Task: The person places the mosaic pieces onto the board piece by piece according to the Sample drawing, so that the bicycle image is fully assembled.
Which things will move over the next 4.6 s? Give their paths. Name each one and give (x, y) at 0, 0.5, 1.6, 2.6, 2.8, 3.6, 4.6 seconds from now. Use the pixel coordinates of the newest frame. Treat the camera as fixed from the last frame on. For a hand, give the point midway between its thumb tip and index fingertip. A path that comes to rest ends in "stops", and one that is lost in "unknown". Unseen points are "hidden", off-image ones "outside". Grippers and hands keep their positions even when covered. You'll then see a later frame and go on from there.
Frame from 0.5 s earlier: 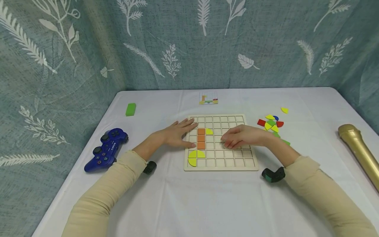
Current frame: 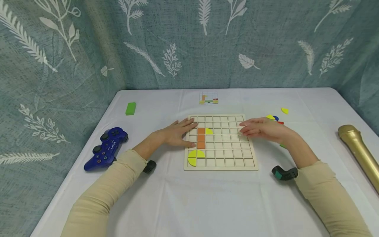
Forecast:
yellow quarter-circle tile: (264, 132) (264, 132) (262, 133) (258, 128) (254, 130) (239, 137) (215, 157)
right hand: (234, 125) (251, 118) (252, 128) (247, 127) (244, 127) (229, 134) (206, 154)

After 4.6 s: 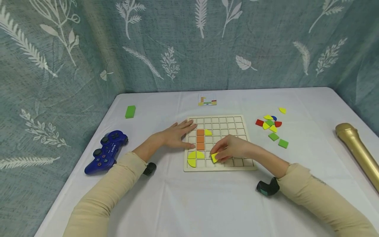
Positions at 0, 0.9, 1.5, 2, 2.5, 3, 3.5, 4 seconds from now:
yellow quarter-circle tile: (214, 157) (202, 162) stops
right hand: (205, 155) (194, 158) (195, 158) (193, 158) (201, 152) (222, 141) (251, 131) (269, 129)

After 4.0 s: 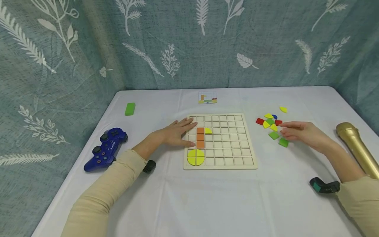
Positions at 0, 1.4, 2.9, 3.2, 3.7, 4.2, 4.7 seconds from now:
green square tile: (284, 142) (281, 138) (231, 149) (227, 152) (221, 152) (215, 151) (210, 152)
right hand: (270, 128) (268, 135) (223, 146) (219, 148) (213, 148) (207, 148) (203, 150)

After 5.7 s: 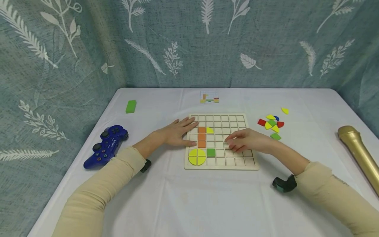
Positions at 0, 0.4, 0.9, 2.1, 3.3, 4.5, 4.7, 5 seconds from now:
green square tile: (276, 137) (276, 137) (276, 137) (274, 138) (275, 135) (239, 148) (233, 150) (228, 151)
right hand: (219, 141) (242, 127) (260, 122) (261, 135) (263, 132) (231, 145) (226, 146) (221, 148)

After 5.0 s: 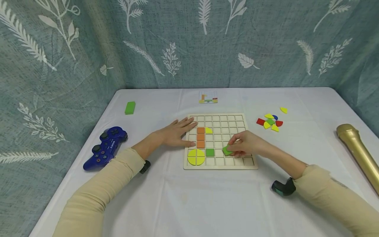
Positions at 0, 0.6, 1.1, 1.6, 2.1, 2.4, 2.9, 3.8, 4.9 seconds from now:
green square tile: (227, 151) (221, 151) (221, 152) stops
right hand: (220, 148) (215, 149) (215, 149) (213, 148) (212, 147) (218, 144) (238, 130) (262, 113) (256, 121)

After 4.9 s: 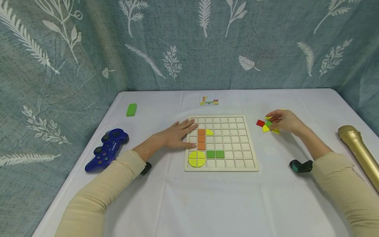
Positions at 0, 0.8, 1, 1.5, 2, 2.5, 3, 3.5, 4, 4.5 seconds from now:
green square tile: (269, 123) (268, 122) (267, 122) (257, 133) (244, 144) (234, 151) (229, 152) stops
right hand: (257, 122) (256, 122) (255, 122) (247, 130) (235, 142) (226, 149) (221, 150) stops

